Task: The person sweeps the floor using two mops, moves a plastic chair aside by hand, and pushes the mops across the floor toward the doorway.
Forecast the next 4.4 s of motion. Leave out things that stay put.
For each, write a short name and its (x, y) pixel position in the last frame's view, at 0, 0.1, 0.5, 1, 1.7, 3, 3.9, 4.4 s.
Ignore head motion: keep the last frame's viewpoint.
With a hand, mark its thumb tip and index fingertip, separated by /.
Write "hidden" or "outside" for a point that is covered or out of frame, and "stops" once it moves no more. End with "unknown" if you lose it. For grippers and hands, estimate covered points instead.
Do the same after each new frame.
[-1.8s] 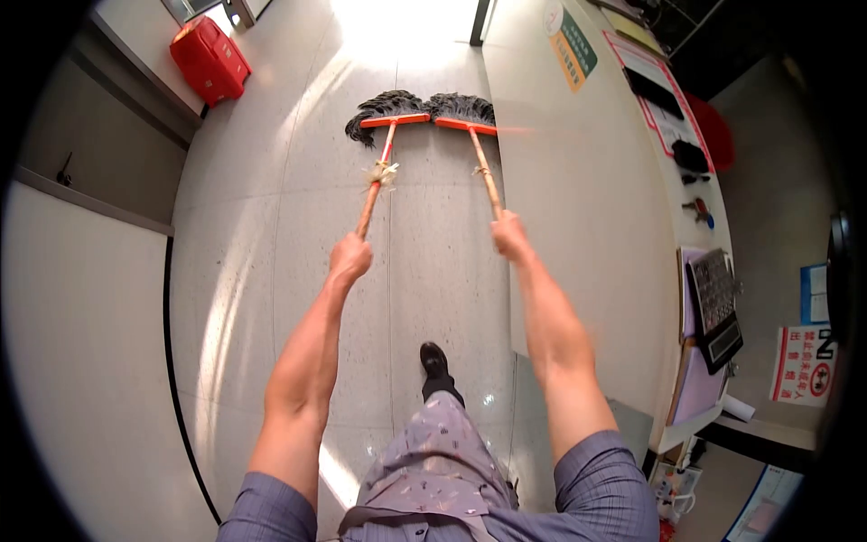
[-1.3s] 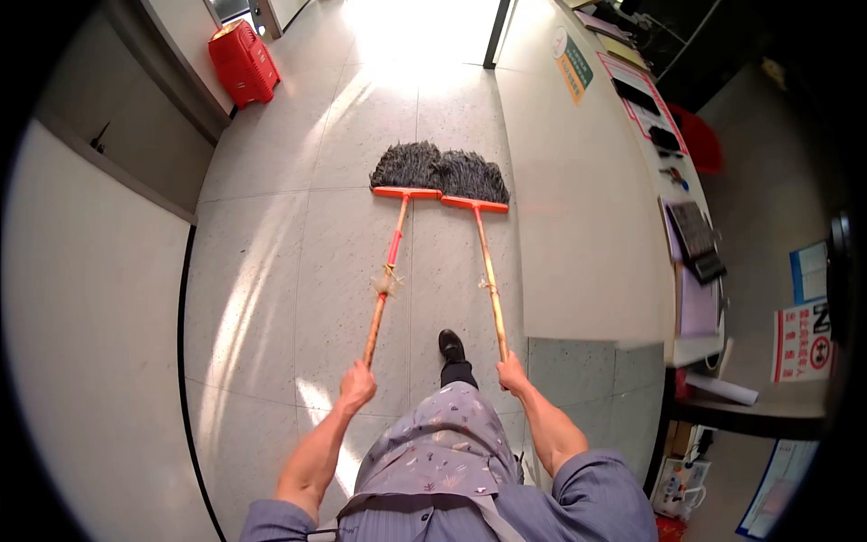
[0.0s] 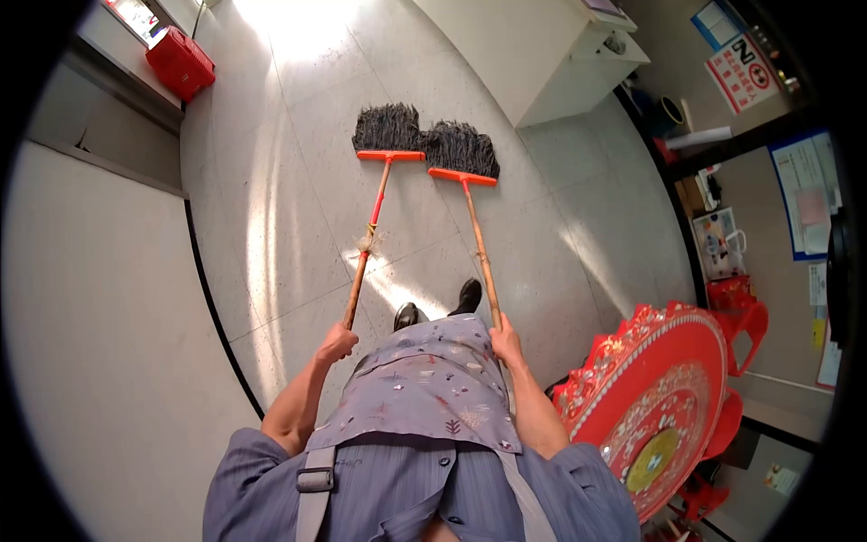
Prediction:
string mop with red-taped wooden handle: (379, 199) (375, 219) (377, 314) (365, 410) (352, 460) (258, 200) (257, 28) (273, 7)
string mop with plain wooden handle: (474, 217) (470, 237) (469, 321) (452, 421) (421, 482) (334, 174) (307, 20) (318, 1)
left hand: (353, 338)/(350, 340) (348, 359)/(346, 362) (356, 441)/(354, 442) (358, 503)/(354, 503) outside (274, 302)/(269, 291) (250, 61)/(249, 63) (265, 40)/(262, 43)
right hand: (494, 330)/(503, 311) (489, 352)/(498, 333) (480, 431)/(488, 418) (474, 500)/(477, 491) outside/(474, 541) (399, 236)/(399, 230) (334, 38)/(334, 39) (332, 27)/(338, 22)

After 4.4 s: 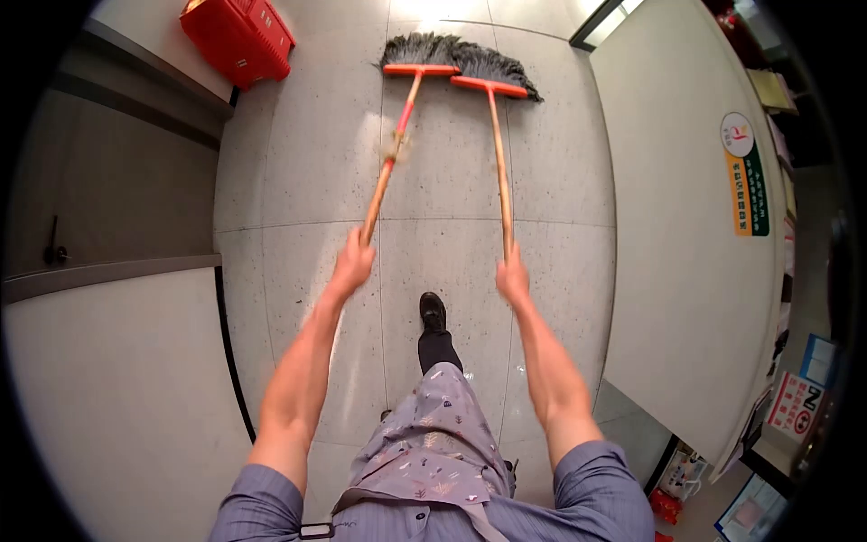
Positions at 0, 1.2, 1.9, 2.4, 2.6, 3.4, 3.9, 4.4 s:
string mop with red-taped wooden handle: (404, 119) (412, 136) (355, 409) (368, 498) (368, 527) outside (311, 539) (275, 529)
string mop with plain wooden handle: (499, 142) (512, 152) (449, 397) (446, 504) (438, 530) outside outside outside
left hand: (371, 249)/(363, 233) (389, 306)/(385, 315) (346, 491)/(347, 491) (341, 540)/(341, 537) outside outside outside outside
right hand: (503, 264)/(516, 245) (510, 294)/(511, 309) (444, 474)/(454, 465) outside/(455, 537) outside outside outside outside

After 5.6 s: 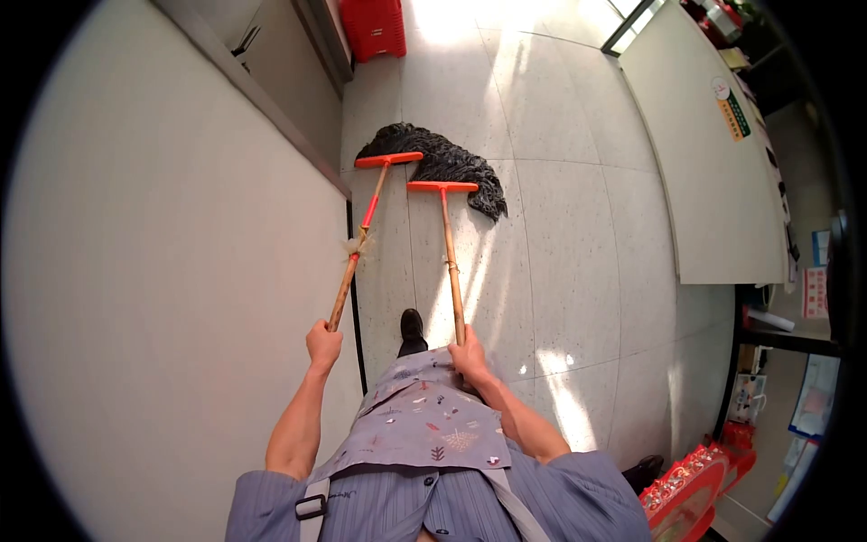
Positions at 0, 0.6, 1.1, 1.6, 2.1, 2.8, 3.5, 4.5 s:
string mop with red-taped wooden handle: (374, 203) (400, 64) (447, 15) (418, 88) (361, 189) (395, 51) (410, 153) (450, 2)
string mop with plain wooden handle: (448, 230) (458, 94) (496, 34) (483, 83) (431, 128) (456, 45) (503, 160) (504, 12)
left hand: (335, 334)/(332, 332) (338, 146)/(336, 145) (412, 75)/(403, 76) (363, 201)/(356, 203) (335, 350)/(327, 351) (347, 133)/(341, 130) (340, 285)/(329, 287) (427, 37)/(421, 40)
right hand: (453, 345)/(462, 328) (440, 178)/(451, 175) (483, 93)/(494, 91) (487, 167)/(492, 170) (477, 221)/(484, 227) (467, 100)/(471, 101) (529, 275)/(538, 264) (541, 49)/(540, 46)

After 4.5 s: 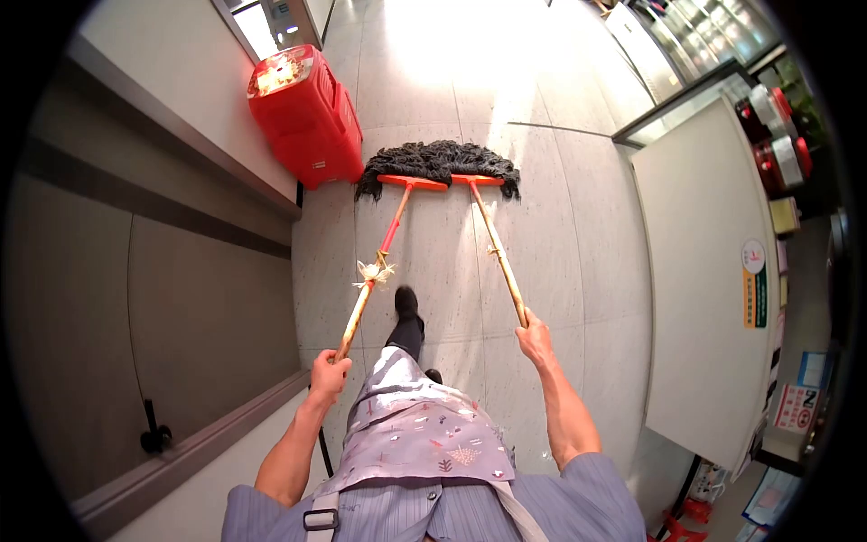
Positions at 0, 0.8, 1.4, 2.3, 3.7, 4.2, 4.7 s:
string mop with red-taped wooden handle: (393, 228) (411, 55) (421, 5) (415, 46) (437, 116) (458, 208) (479, 331)
string mop with plain wooden handle: (486, 220) (476, 62) (482, 20) (496, 62) (511, 118) (539, 201) (554, 314)
left hand: (350, 363)/(344, 358) (380, 118)/(374, 121) (384, 46)/(382, 49) (375, 103)/(367, 112) (421, 233)/(413, 234) (437, 345)/(429, 342) (459, 450)/(450, 445)
right hand: (523, 328)/(526, 309) (498, 115)/(499, 109) (504, 67)/(510, 63) (536, 115)/(538, 113) (531, 196)/(536, 199) (562, 294)/(567, 295) (560, 402)/(568, 385)

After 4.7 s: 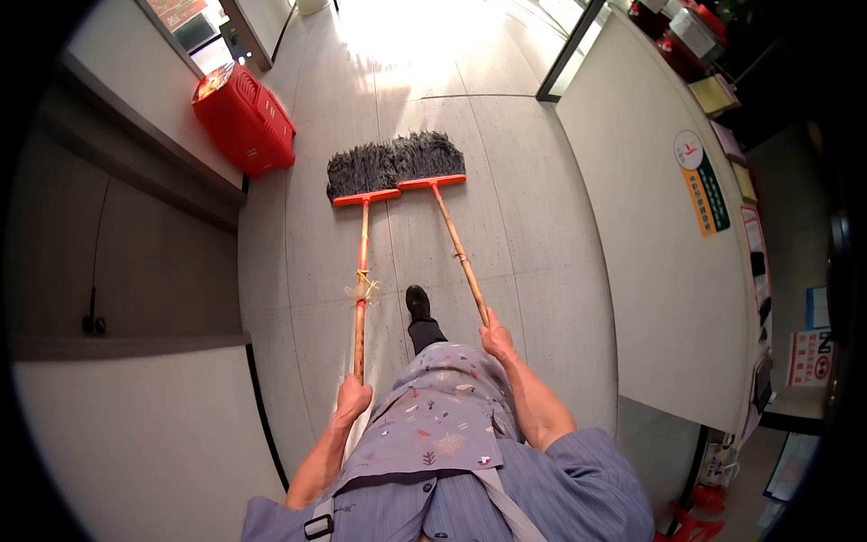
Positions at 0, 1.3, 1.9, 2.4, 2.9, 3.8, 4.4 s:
string mop with red-taped wooden handle: (364, 245) (523, 504) (551, 494) (589, 365) (582, 260) (497, 71) (464, 38)
string mop with plain wooden handle: (448, 224) (586, 485) (603, 461) (654, 351) (649, 282) (550, 81) (516, 55)
left hand: (364, 389)/(356, 385) outside outside (553, 466)/(546, 459) (580, 386)/(571, 380) (515, 137)/(508, 134) (486, 85)/(476, 83)
right hand: (482, 327)/(490, 308) outside/(595, 534) (603, 515)/(607, 502) (670, 422)/(668, 410) (682, 361)/(681, 348) (590, 135)/(587, 128) (572, 104)/(572, 103)

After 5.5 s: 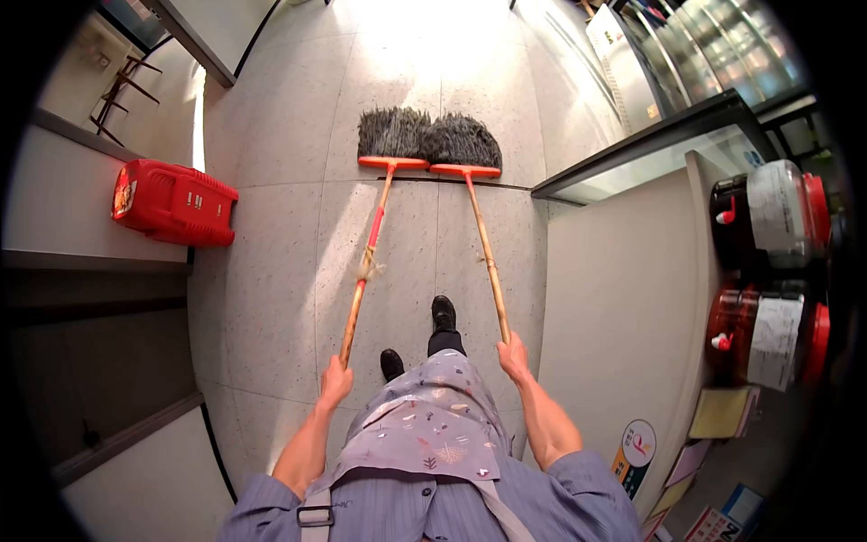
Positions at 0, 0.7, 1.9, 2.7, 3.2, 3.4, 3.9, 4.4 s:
string mop with red-taped wooden handle: (378, 217) (402, 78) (402, 27) (382, 94) (390, 87) (397, 59) (383, 78) (361, 178)
string mop with plain wooden handle: (480, 221) (478, 126) (472, 95) (502, 187) (515, 120) (505, 62) (461, 88) (453, 150)
left hand: (348, 365)/(339, 357) (349, 118)/(350, 119) (359, 58)/(367, 60) (356, 193)/(349, 195) (366, 195)/(361, 193) (387, 135)/(386, 136) (357, 186)/(353, 187) (325, 332)/(319, 334)
right hand: (501, 339)/(506, 335) (524, 209)/(524, 205) (514, 171)/(516, 165) (519, 312)/(523, 316) (535, 211)/(542, 215) (524, 119)/(527, 122) (499, 180)/(504, 179) (528, 257)/(534, 259)

